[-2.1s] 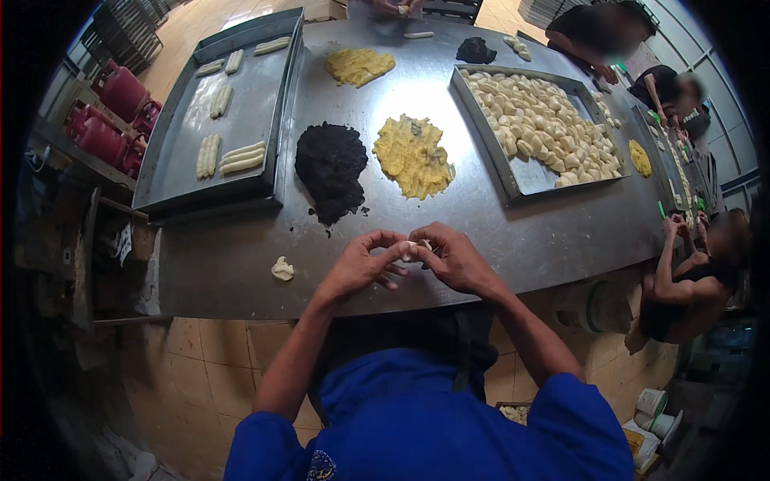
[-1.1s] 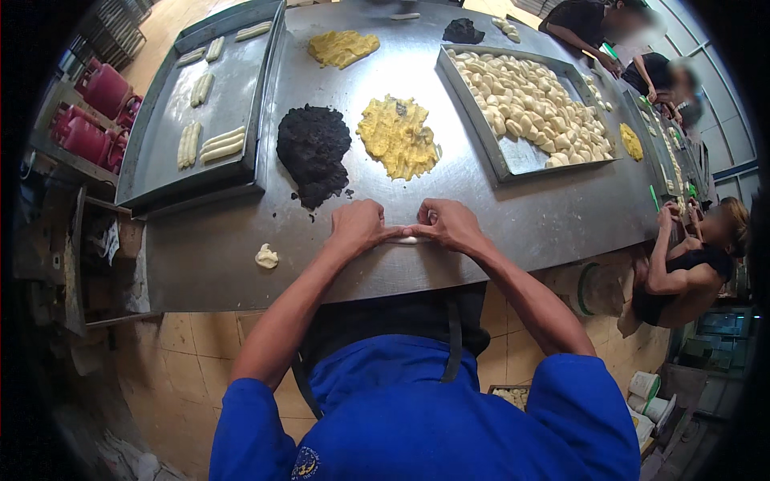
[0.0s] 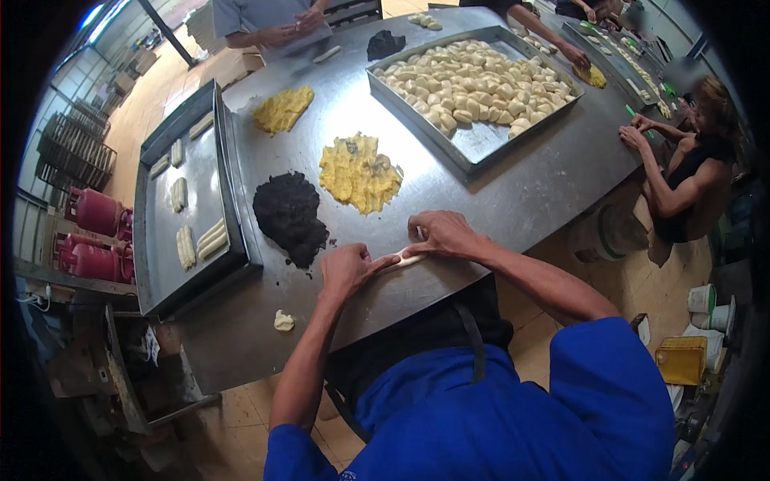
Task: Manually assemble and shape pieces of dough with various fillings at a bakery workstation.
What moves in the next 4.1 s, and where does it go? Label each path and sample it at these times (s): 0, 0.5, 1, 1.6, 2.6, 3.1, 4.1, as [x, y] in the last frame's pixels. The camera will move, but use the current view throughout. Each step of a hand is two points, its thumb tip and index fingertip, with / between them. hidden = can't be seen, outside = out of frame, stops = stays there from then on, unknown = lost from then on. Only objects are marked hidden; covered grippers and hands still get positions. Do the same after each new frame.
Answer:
pale dough piece: hidden hidden hidden hidden [424, 163] [386, 300] [401, 173]
left hand: [395, 260]/[363, 265] [395, 257]/[362, 266] [392, 254]/[360, 265] [386, 254]/[353, 263] [370, 266]/[362, 251] [395, 314]/[375, 282] [368, 298]/[361, 286]
right hand: [406, 253]/[418, 232] [402, 249]/[416, 230] [398, 249]/[414, 231] [402, 246]/[421, 228] [427, 171]/[423, 154] [387, 303]/[377, 290] [399, 181]/[398, 159]

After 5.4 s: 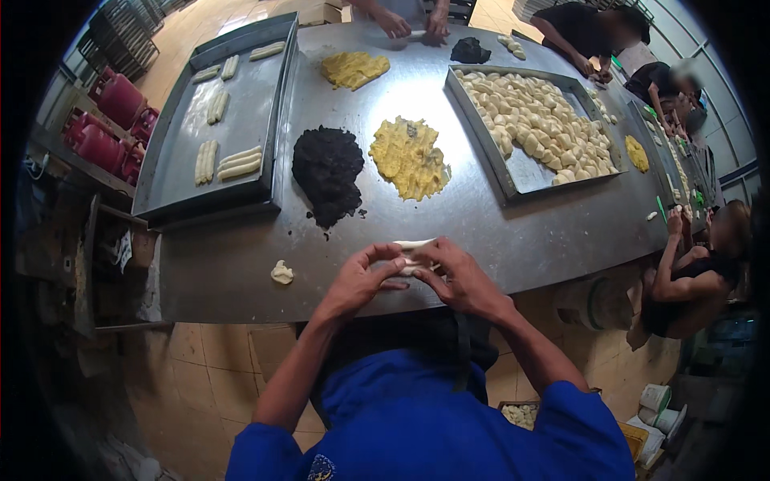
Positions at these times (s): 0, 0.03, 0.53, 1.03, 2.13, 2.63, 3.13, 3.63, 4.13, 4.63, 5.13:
pale dough piece: [415, 244] [415, 244] [415, 244] [415, 244] [415, 244] [415, 244] [415, 244] [415, 244] [418, 257] [419, 266] [420, 269]
pale dough piece: [409, 267] [408, 274] [419, 283] [423, 283] [417, 280] stops
left hand: [400, 254]/[405, 251] [402, 263]/[408, 263] [400, 281]/[382, 272] [413, 284]/[383, 279] [414, 277]/[376, 274] [413, 275]/[377, 271] [409, 272]/[374, 269] [395, 255]/[391, 234] [387, 263]/[396, 244] [388, 294]/[398, 262] [419, 285]/[420, 253]
right hand: [416, 268]/[413, 254] [417, 277]/[414, 260] [434, 282]/[454, 266] [429, 280]/[445, 268] [427, 273]/[443, 266] [424, 269]/[442, 267] [422, 267]/[444, 264] [449, 247]/[452, 235] [447, 258]/[444, 253] [450, 283]/[441, 262] [431, 284]/[431, 258]

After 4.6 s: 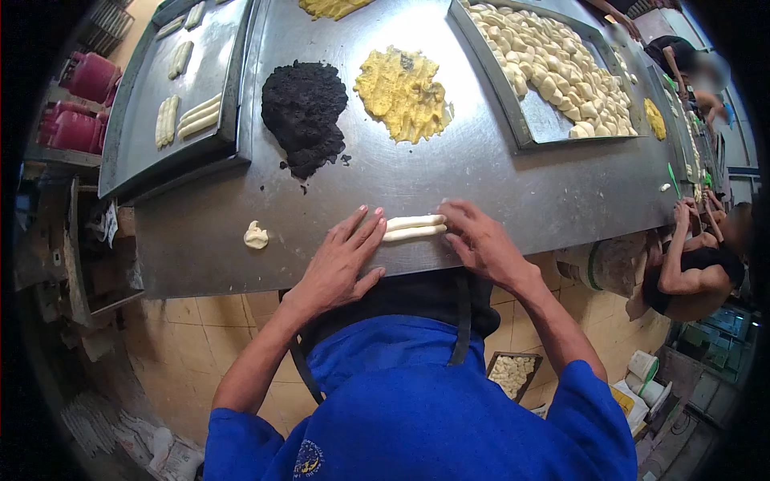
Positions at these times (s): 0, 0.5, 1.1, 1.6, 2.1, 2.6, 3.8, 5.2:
pale dough piece: hidden hidden [526, 98] [476, 171] [348, 205] [343, 126] [362, 179] [414, 193]
left hand: [378, 255]/[390, 219] [414, 244]/[415, 206] [385, 238]/[380, 196] [428, 202]/[428, 178] [358, 219]/[337, 180] [339, 239]/[326, 217] [337, 192]/[355, 182] [397, 191]/[373, 188]
right hand: [450, 242]/[440, 218] [429, 243]/[429, 213] [524, 87]/[525, 98] [490, 174]/[488, 157] [361, 192]/[347, 177] [340, 147]/[343, 107] [370, 180]/[371, 165] [433, 187]/[450, 173]

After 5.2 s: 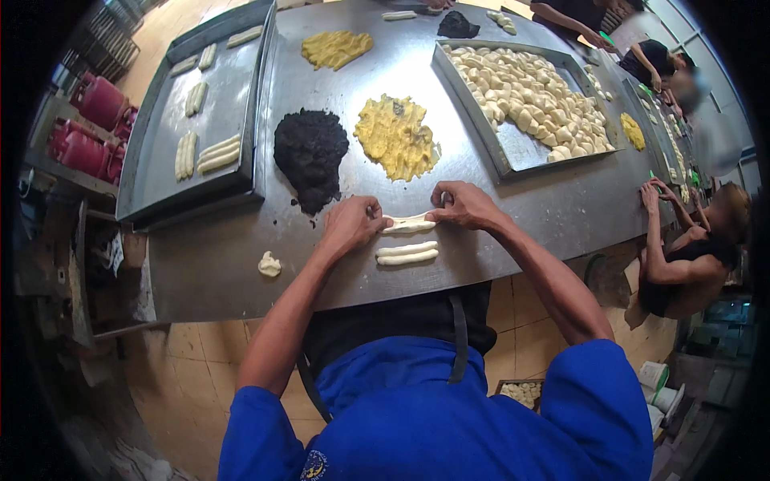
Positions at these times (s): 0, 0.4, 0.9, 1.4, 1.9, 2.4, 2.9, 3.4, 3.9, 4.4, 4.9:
left hand: [393, 224]/[372, 222] [405, 221]/[367, 219] [401, 221]/[366, 218] [404, 217]/[366, 219] [402, 213]/[365, 218] [398, 211]/[362, 217] [390, 210]/[358, 213] [389, 269]/[390, 246] [382, 246]/[396, 258] [385, 262]/[389, 247] [393, 252]/[389, 247]
right hand: [425, 218]/[440, 206] [417, 219]/[435, 204] [415, 217]/[432, 205] [414, 213]/[430, 203] [411, 210]/[430, 202] [409, 210]/[428, 202] [414, 202]/[432, 194] [424, 266]/[419, 241] [427, 243]/[436, 265] [428, 254]/[429, 247] [431, 272]/[420, 264]

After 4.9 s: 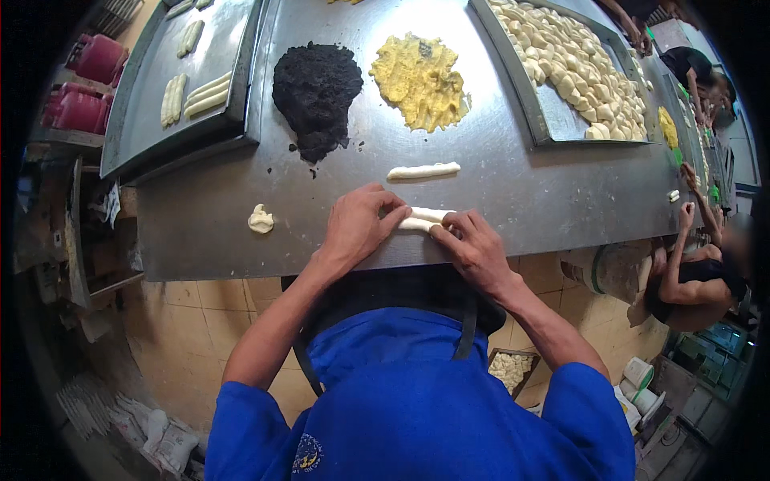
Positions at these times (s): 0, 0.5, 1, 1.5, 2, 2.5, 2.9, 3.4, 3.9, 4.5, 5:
pale dough piece: [426, 214] [415, 215] [418, 210] [423, 170] [421, 164] [420, 161] [420, 161] [420, 161] [425, 162] [418, 162] [422, 155]
pale dough piece: [419, 225] [416, 226] [419, 227] [419, 227] [419, 227] [424, 228] [429, 188] [423, 181] [425, 183] [417, 178] [426, 174]
left hand: [405, 213]/[400, 207] [402, 227]/[397, 203] [402, 233]/[398, 205] [396, 192]/[399, 174] [395, 179]/[401, 162] [400, 244]/[406, 218] [400, 200]/[397, 186] [397, 196]/[394, 184] [414, 190]/[414, 149] [406, 186]/[405, 162] [413, 166]/[389, 126]
right hand: [445, 240]/[434, 230] [435, 216]/[437, 211] [438, 213]/[439, 204] [460, 177]/[455, 166] [454, 174]/[446, 160] [449, 240]/[447, 216] [459, 195]/[461, 186] [455, 188]/[455, 174] [454, 188]/[452, 161] [445, 187]/[443, 158] [441, 156]/[442, 142]

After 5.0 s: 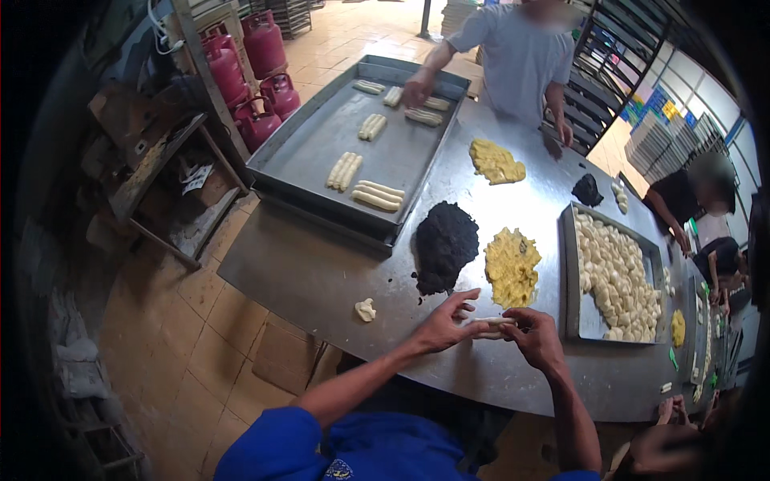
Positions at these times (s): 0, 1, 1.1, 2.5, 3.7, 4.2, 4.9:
pale dough piece: [493, 321] [385, 152] stops
pale dough piece: [491, 334] [384, 165] stops
pale dough piece: [492, 328] [384, 159] stops
pale dough piece: hidden hidden hidden hidden [470, 359] [508, 319] [527, 290]
left hand: [484, 326]/[476, 292] [380, 154]/[381, 145] [383, 157]/[384, 146] [453, 331]/[460, 322] [467, 358]/[467, 348] [452, 357]/[457, 327] [438, 357]/[444, 343]
right hand: [505, 326]/[508, 317] [409, 159]/[410, 158] [413, 159]/[413, 159] [593, 295]/[599, 297] [469, 367]/[472, 348] [505, 321]/[510, 310] [518, 292]/[533, 279]

